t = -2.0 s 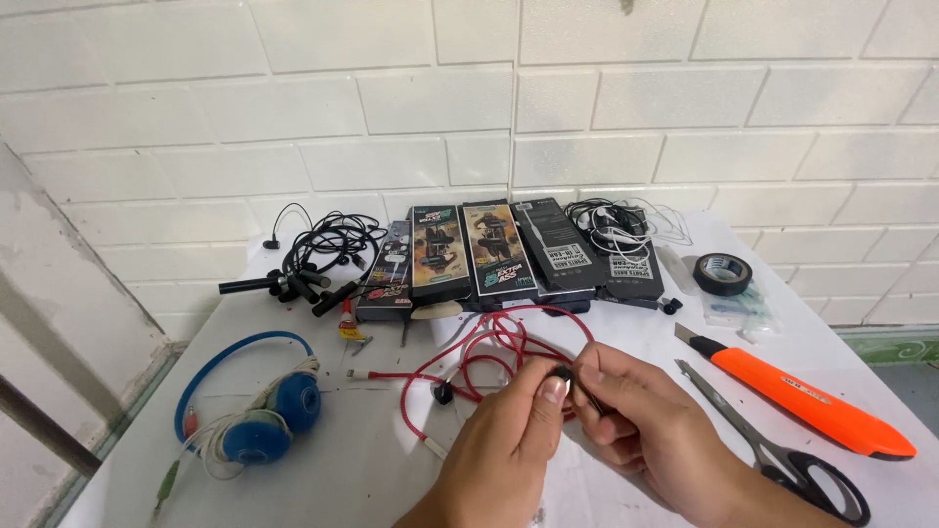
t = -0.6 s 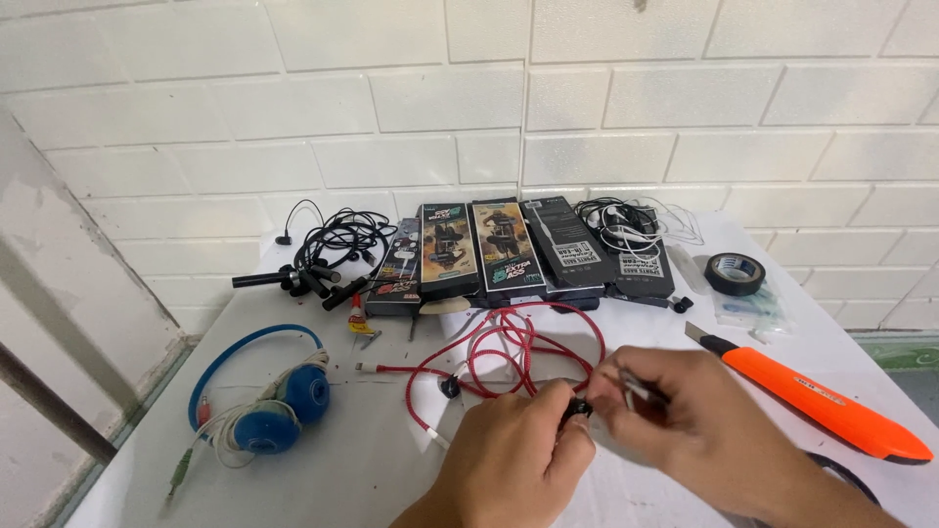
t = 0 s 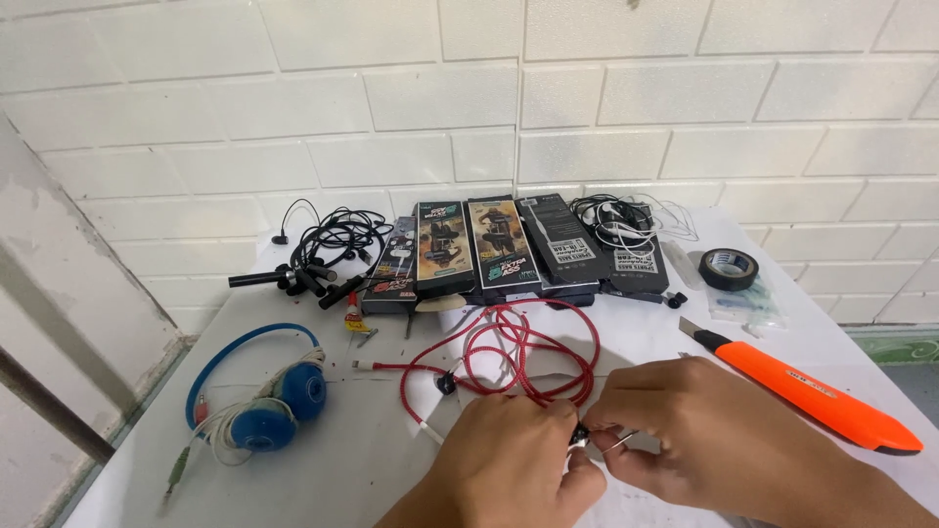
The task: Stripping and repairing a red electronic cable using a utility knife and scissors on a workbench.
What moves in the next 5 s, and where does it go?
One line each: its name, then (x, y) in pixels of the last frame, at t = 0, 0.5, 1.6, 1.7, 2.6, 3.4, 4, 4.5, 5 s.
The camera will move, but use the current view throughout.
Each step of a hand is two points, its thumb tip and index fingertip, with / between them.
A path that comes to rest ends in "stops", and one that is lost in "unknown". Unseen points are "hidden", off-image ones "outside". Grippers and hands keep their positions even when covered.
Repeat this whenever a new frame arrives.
red cable earphones: (506, 356) (511, 356) (500, 351) (501, 351) (498, 345) (499, 347) (497, 348) (496, 347) (500, 336)
metal tweezers: (622, 439) (600, 459) (636, 391) (635, 393) (569, 384) (571, 385) (571, 387) (572, 367) (574, 370)
left hand: (576, 454)/(551, 451) (570, 468)/(548, 463) (564, 393)/(537, 413) (563, 393)/(537, 409) (551, 380)/(552, 379) (557, 396)/(548, 406) (555, 405)/(542, 408) (559, 385)/(560, 411) (547, 371)/(566, 381)
right hand: (603, 443)/(602, 449) (589, 456)/(588, 453) (602, 388)/(571, 362) (600, 395)/(573, 373) (572, 402)/(571, 410) (570, 398)/(576, 418) (572, 396)/(581, 420) (570, 381)/(565, 396) (576, 386)/(570, 410)

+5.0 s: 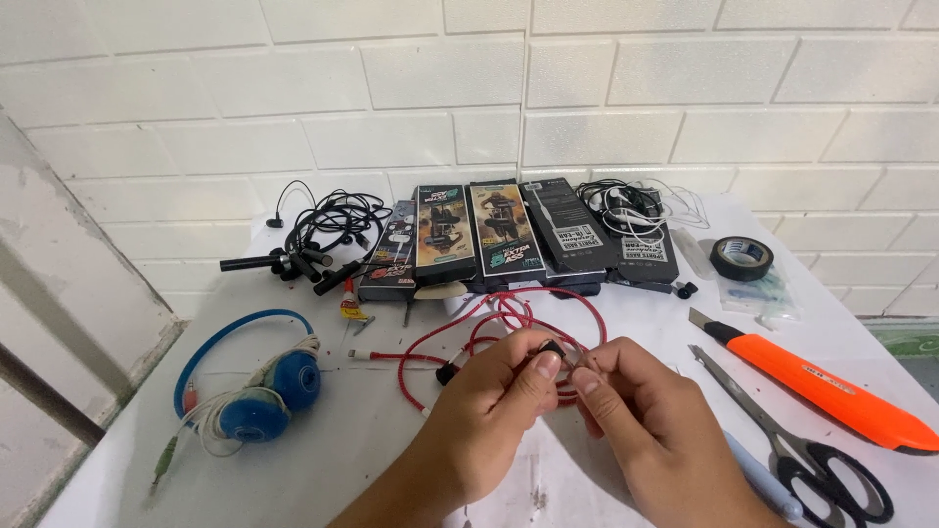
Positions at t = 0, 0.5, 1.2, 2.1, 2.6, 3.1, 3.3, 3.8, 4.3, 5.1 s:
metal tweezers: (578, 359) (573, 374) (605, 335) (609, 367) (600, 352) (619, 347) (648, 346) (654, 345) (632, 365) (588, 352)
left hand: (551, 360)/(570, 370) (550, 380)/(543, 385) (542, 355)/(557, 387) (563, 390)/(561, 398) (558, 392)/(555, 426) (563, 401)/(577, 367) (576, 409)/(574, 339) (566, 374)/(561, 361) (555, 355)/(579, 369) (538, 329)/(558, 344)
right hand: (580, 376)/(574, 400) (579, 383)/(589, 411) (599, 347)/(600, 381) (586, 383)/(590, 392) (588, 389)/(597, 397) (587, 388)/(579, 369) (586, 367)/(588, 371) (590, 371)/(580, 352) (591, 348)/(560, 325) (582, 362)/(559, 326)

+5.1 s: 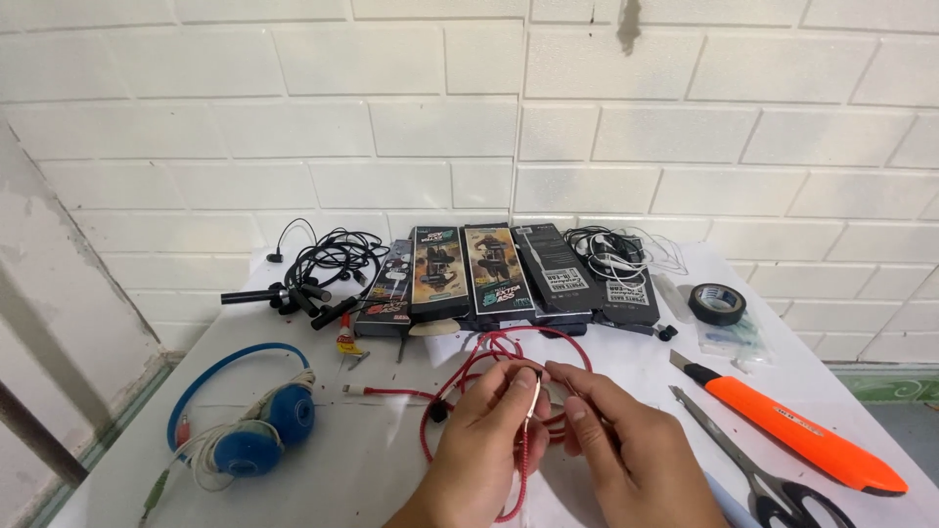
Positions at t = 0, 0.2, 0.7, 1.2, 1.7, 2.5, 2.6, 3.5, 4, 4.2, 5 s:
red cable earphones: (496, 364) (496, 364) (499, 366) (499, 365) (495, 364) (495, 369) (493, 367) (499, 367) (500, 369) (497, 366) (515, 378)
metal tweezers: (575, 396) (578, 394) (576, 400) (571, 391) (564, 394) (574, 391) (576, 390) (583, 397) (578, 407) (579, 400) (533, 429)
left hand: (528, 372)/(547, 387) (543, 381)/(566, 394) (556, 404)/(576, 403) (537, 377)/(547, 407) (531, 380)/(539, 423) (553, 376)/(569, 404) (558, 379)/(559, 415) (556, 397)/(577, 396) (563, 406)/(571, 439) (548, 396)/(563, 410) (490, 346)/(499, 384)
right hand: (570, 406)/(548, 370) (571, 402)/(547, 370) (579, 413)/(575, 415) (577, 409)/(576, 407) (566, 412)/(572, 414) (577, 409)/(584, 419) (581, 412)/(586, 421) (582, 414)/(590, 422) (581, 424)/(591, 436) (581, 418)/(584, 427) (536, 441)/(543, 456)

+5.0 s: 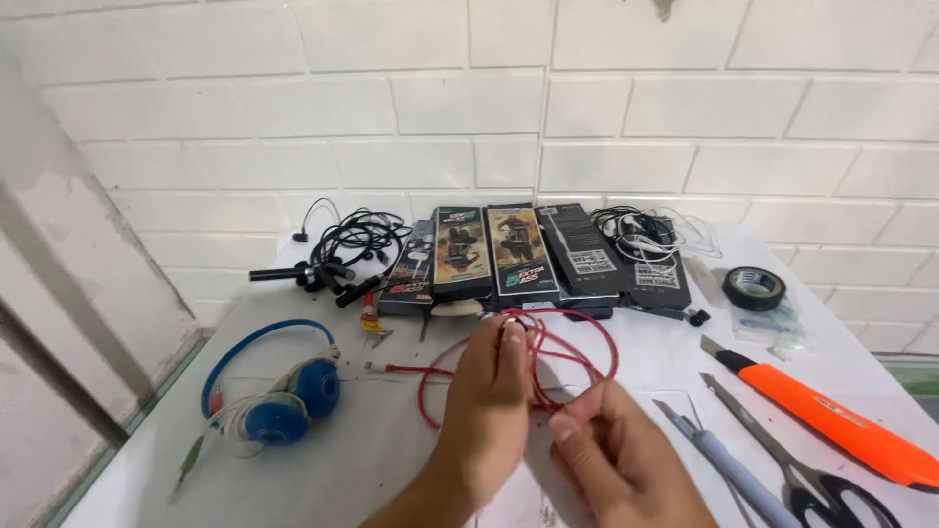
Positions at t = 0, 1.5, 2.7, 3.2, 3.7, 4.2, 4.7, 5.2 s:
red cable earphones: (537, 358) (530, 324) (522, 334) (527, 335) (530, 346) (533, 349) (526, 347) (525, 346)
metal tweezers: (555, 409) (592, 396) (600, 403) (632, 393) (664, 382) stops
black-handled scissors: (789, 465) (789, 465) (789, 465) (789, 465) (789, 465) (786, 463) (770, 472) (725, 455)
left hand: (512, 324)/(520, 363) (558, 395)/(572, 395) (558, 411)/(583, 407) (576, 410)/(577, 363) (543, 385)/(536, 408) (514, 399)/(490, 407) (525, 372)/(528, 407) (527, 378)/(534, 408)
right hand: (558, 421)/(565, 437) (606, 420)/(571, 392) (624, 414)/(595, 397) (674, 359)/(661, 350) (742, 380)/(786, 408) (844, 513)/(871, 514) (820, 524)/outside unknown

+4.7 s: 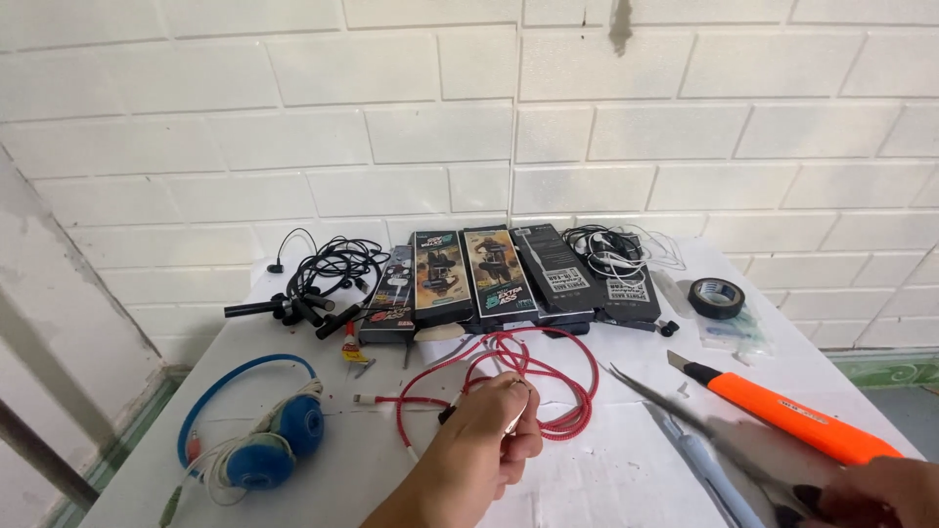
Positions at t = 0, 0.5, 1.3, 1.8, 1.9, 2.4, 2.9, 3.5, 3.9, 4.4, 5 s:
black-handled scissors: (751, 469) (710, 457) (567, 413) (572, 418) (574, 418) (582, 412) (586, 430) (662, 370) (654, 379) (639, 382) (652, 364)
left hand: (517, 390)/(522, 424) (519, 396)/(528, 425) (550, 377)/(552, 432) (537, 375)/(531, 413) (539, 381)/(535, 420) (543, 370)/(542, 423) (548, 378)/(540, 437) (584, 423)/(595, 463) (601, 443)/(590, 477) (600, 451)/(579, 477) (615, 463)/(595, 442)

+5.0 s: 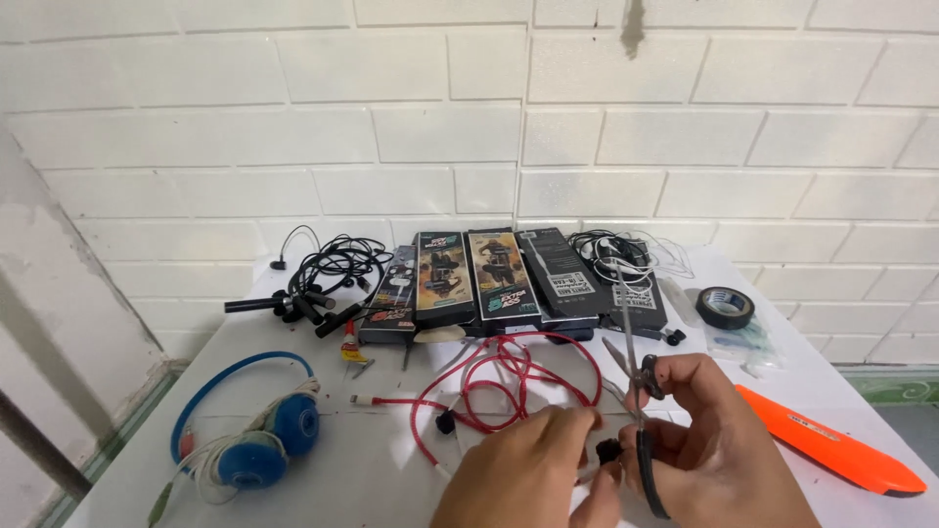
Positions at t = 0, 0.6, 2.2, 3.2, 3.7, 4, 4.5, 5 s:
red cable earphones: (502, 387) (502, 390) (504, 384) (507, 375) (508, 369) (507, 368) (505, 380) (505, 387)
black-handled scissors: (635, 381) (669, 365) (615, 387) (585, 446) (585, 443) (585, 442) (695, 392) (662, 397)
left hand: (605, 478)/(586, 456) (604, 458)/(601, 441) (574, 465)/(573, 456) (558, 408)/(558, 417) (550, 395)/(585, 423) (549, 387)/(579, 429) (569, 425)/(609, 440) (600, 465)/(578, 464)
right hand: (617, 441)/(650, 394) (623, 447)/(649, 400) (597, 450)/(635, 397) (614, 512)/(636, 493) unknown

